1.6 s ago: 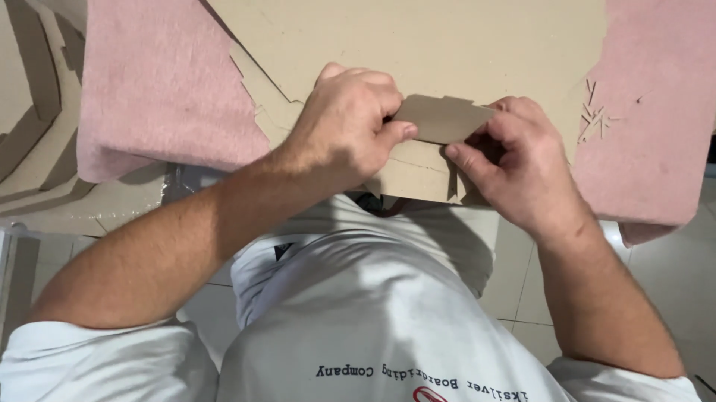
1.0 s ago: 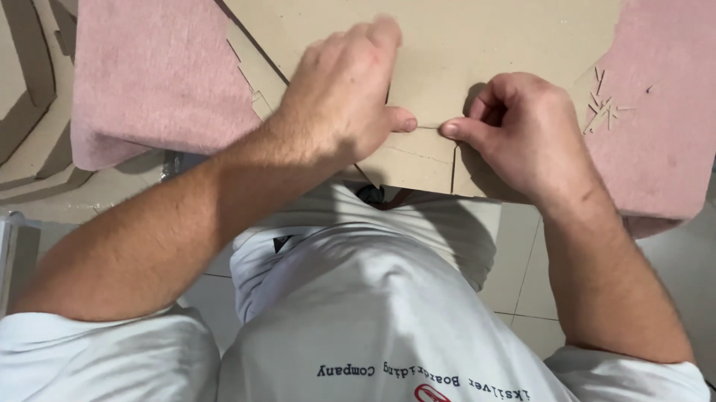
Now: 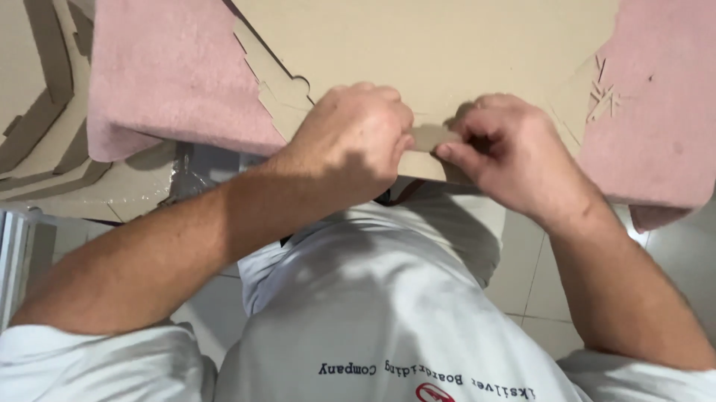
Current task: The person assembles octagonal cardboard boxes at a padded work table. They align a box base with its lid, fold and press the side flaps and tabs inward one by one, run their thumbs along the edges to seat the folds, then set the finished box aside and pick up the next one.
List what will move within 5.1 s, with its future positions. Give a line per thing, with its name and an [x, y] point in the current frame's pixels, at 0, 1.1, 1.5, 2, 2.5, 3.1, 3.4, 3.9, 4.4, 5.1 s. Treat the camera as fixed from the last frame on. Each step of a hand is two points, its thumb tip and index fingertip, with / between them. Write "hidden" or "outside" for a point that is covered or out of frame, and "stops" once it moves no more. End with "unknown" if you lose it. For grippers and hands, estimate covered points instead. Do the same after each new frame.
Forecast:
octagonal cardboard box blank with flaps: [431, 45] [411, 61] [441, 43] [432, 36] [413, 40] [423, 56] [418, 38] [421, 41] [421, 50] [415, 50]
left hand: [408, 133]/[391, 151] [424, 208]/[373, 223] [396, 160]/[397, 149] [381, 147]/[347, 111] [490, 149]/[484, 72] [346, 163]/[360, 146] [405, 158]/[386, 142] [401, 145]/[376, 81] [404, 157]/[381, 149] [438, 172]/[421, 133]
right hand: [439, 148]/[461, 150] [478, 143]/[490, 139] [441, 152]/[428, 144] [477, 141]/[513, 140] [538, 106]/[547, 67] [452, 202]/[427, 165] [451, 164]/[458, 136] [443, 150]/[477, 123] [432, 153]/[452, 153] [496, 163]/[514, 120]

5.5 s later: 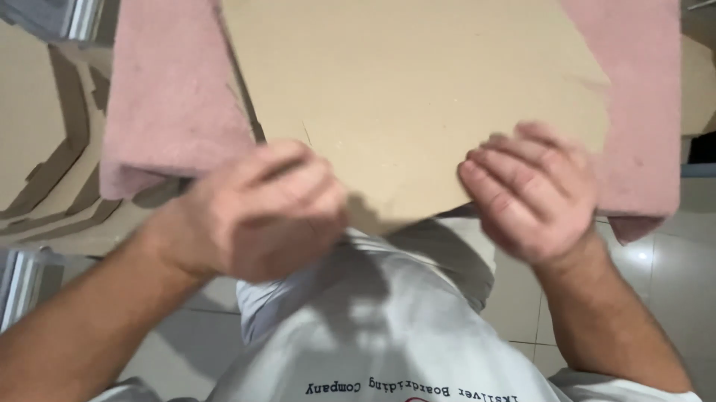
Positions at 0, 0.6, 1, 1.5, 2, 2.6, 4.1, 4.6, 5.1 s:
octagonal cardboard box blank with flaps: [408, 78] [401, 55] [409, 57] [387, 45] [388, 62] [380, 49] [390, 62] [393, 61] [383, 49]
left hand: [353, 196]/[334, 207] [383, 148]/[374, 151] [397, 165]/[369, 106] [428, 147]/[419, 141] [334, 188]/[328, 150] [370, 141]/[355, 150] [394, 153]/[371, 150] [388, 152]/[370, 109] [416, 161]/[393, 88]
right hand: [452, 166]/[461, 165] [417, 143]/[432, 140] [455, 155]/[496, 135] [495, 212]/[522, 115] [408, 203]/[400, 154] [424, 164]/[444, 152] [401, 157]/[425, 156] [396, 161]/[435, 125] [445, 141]/[464, 113]

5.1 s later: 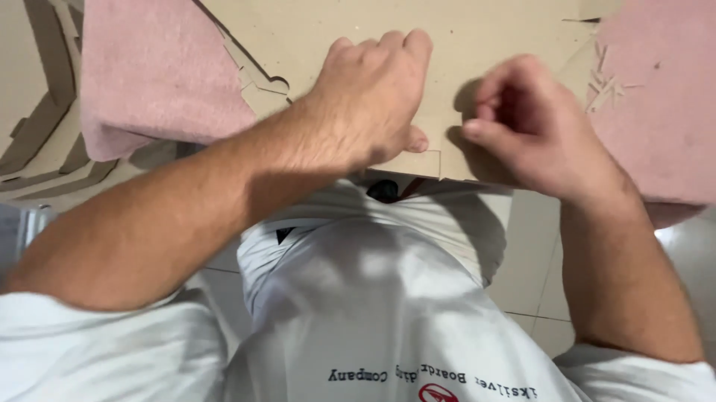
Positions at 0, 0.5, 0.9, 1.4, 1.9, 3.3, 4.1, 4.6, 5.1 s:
octagonal cardboard box blank with flaps: [403, 33] [389, 42] [391, 45] [384, 41] [373, 50] [405, 39] [382, 18] [413, 60] [409, 47]
left hand: [432, 154]/[411, 76] [337, 173]/[363, 146] [360, 126]/[353, 123] [364, 142]/[348, 148] [351, 156]/[346, 174] [417, 145]/[400, 151] [451, 107]/[432, 121] [329, 183]/[368, 133] [365, 142]/[361, 145]
right hand: [465, 134]/[487, 105] [410, 180]/[423, 158] [414, 208]/[416, 184] [467, 175]/[463, 159] [454, 169]/[455, 167] [454, 123]/[458, 135] [494, 141]/[496, 154] [505, 137]/[510, 139] [456, 155]/[452, 150]

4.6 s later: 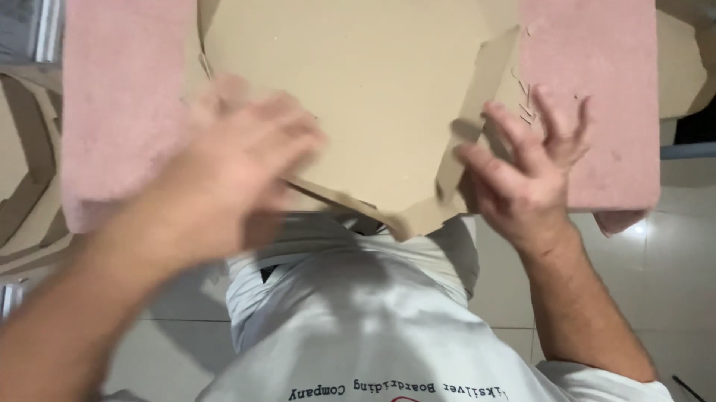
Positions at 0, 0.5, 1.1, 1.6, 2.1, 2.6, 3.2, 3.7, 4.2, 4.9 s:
octagonal cardboard box blank with flaps: [358, 78] [351, 68] [342, 65] [354, 58] [353, 57] [352, 41] [365, 77] [355, 68] [343, 75] [344, 75]
left hand: [294, 198]/[324, 148] [323, 157]/[316, 160] [290, 170]/[307, 182] [355, 169]/[330, 114] [339, 159]/[347, 173] [389, 127]/[384, 142] [250, 177]/[275, 114] [333, 174]/[323, 184] [327, 174]/[306, 169] [306, 155]/[307, 175]
right hand: [457, 138]/[460, 140] [413, 160]/[407, 156] [406, 145]/[414, 144] [401, 141]/[406, 145] [395, 125]/[409, 132] [393, 153]/[397, 162] [469, 132]/[499, 132] [405, 183]/[400, 191] [441, 235]/[404, 139] [418, 162]/[413, 159]

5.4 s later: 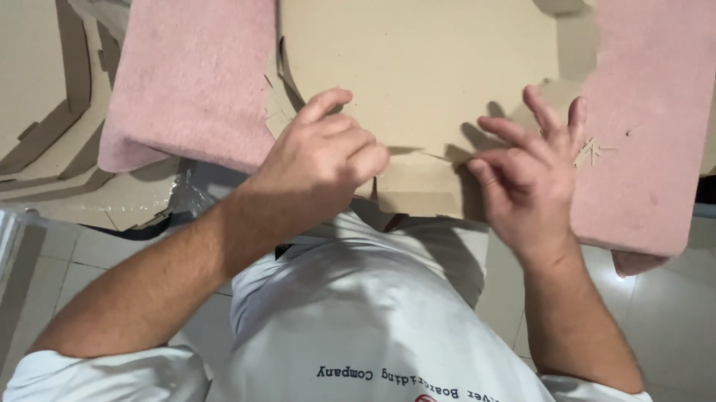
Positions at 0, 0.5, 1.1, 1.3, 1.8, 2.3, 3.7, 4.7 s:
octagonal cardboard box blank with flaps: [425, 61] [445, 57] [466, 62] [464, 62] [458, 50] [466, 30] [413, 64] [416, 57]
left hand: [339, 145]/[362, 165] [417, 138]/[403, 110] [414, 154]/[403, 156] [409, 139]/[404, 157] [440, 136]/[410, 153] [470, 120]/[460, 128] [409, 154]/[412, 165] [378, 131]/[376, 142]
right hand: [466, 156]/[476, 166] [483, 149]/[476, 174] [457, 165]/[466, 172] [459, 152]/[467, 165] [463, 116]/[483, 132] [472, 160]/[464, 178] [519, 134]/[507, 122] [469, 153]/[479, 153]

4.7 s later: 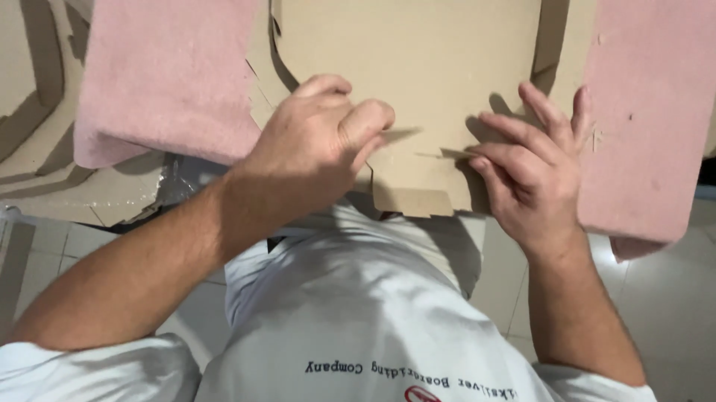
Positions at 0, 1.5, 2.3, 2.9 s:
octagonal cardboard box blank with flaps: [408, 56] [455, 33] [444, 22] [377, 54]
assembled octagonal cardboard tray: outside outside outside [683, 108]
left hand: [371, 132]/[368, 143] [471, 125]/[460, 139] [428, 158]/[420, 162] [383, 209]/[325, 207]
right hand: [466, 153]/[475, 152] [465, 156]/[461, 174] [467, 176]/[489, 144] [632, 166]/[633, 154]

